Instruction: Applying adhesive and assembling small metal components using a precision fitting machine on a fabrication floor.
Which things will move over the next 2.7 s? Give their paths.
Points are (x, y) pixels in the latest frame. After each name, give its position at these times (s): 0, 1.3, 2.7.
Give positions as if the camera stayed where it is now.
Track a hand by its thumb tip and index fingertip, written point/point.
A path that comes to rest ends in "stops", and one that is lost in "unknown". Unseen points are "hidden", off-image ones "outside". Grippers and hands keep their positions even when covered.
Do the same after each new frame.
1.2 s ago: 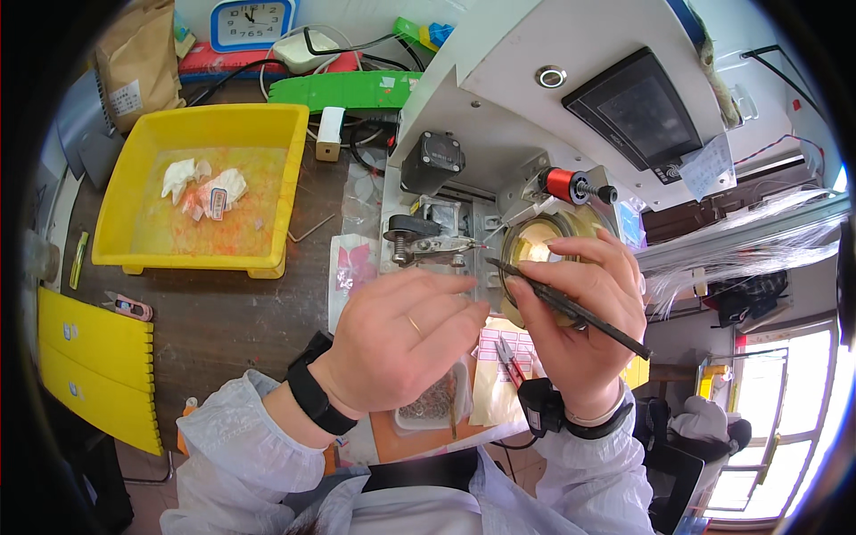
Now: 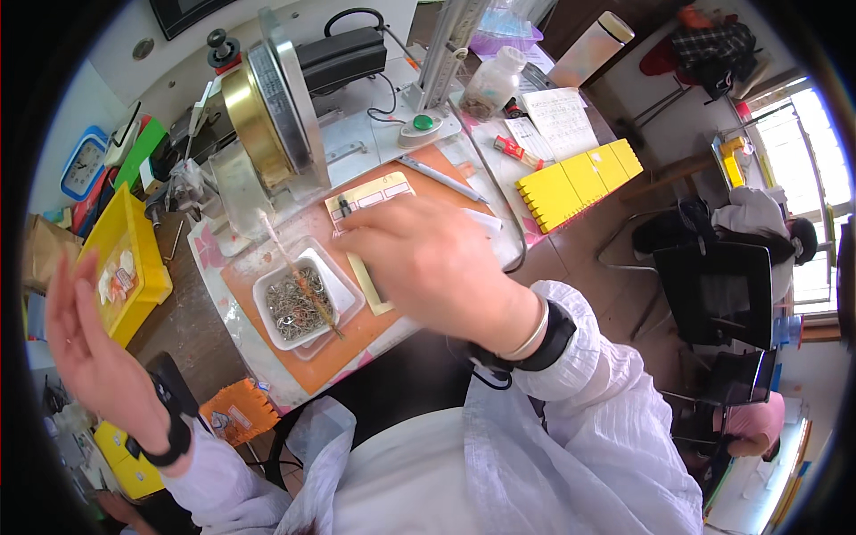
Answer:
left hand: (77, 296)/(60, 268) (449, 462)/(478, 465) (428, 387)/(445, 379)
right hand: (379, 256)/(344, 245) (207, 351)/(215, 323) (184, 244)/(193, 256)

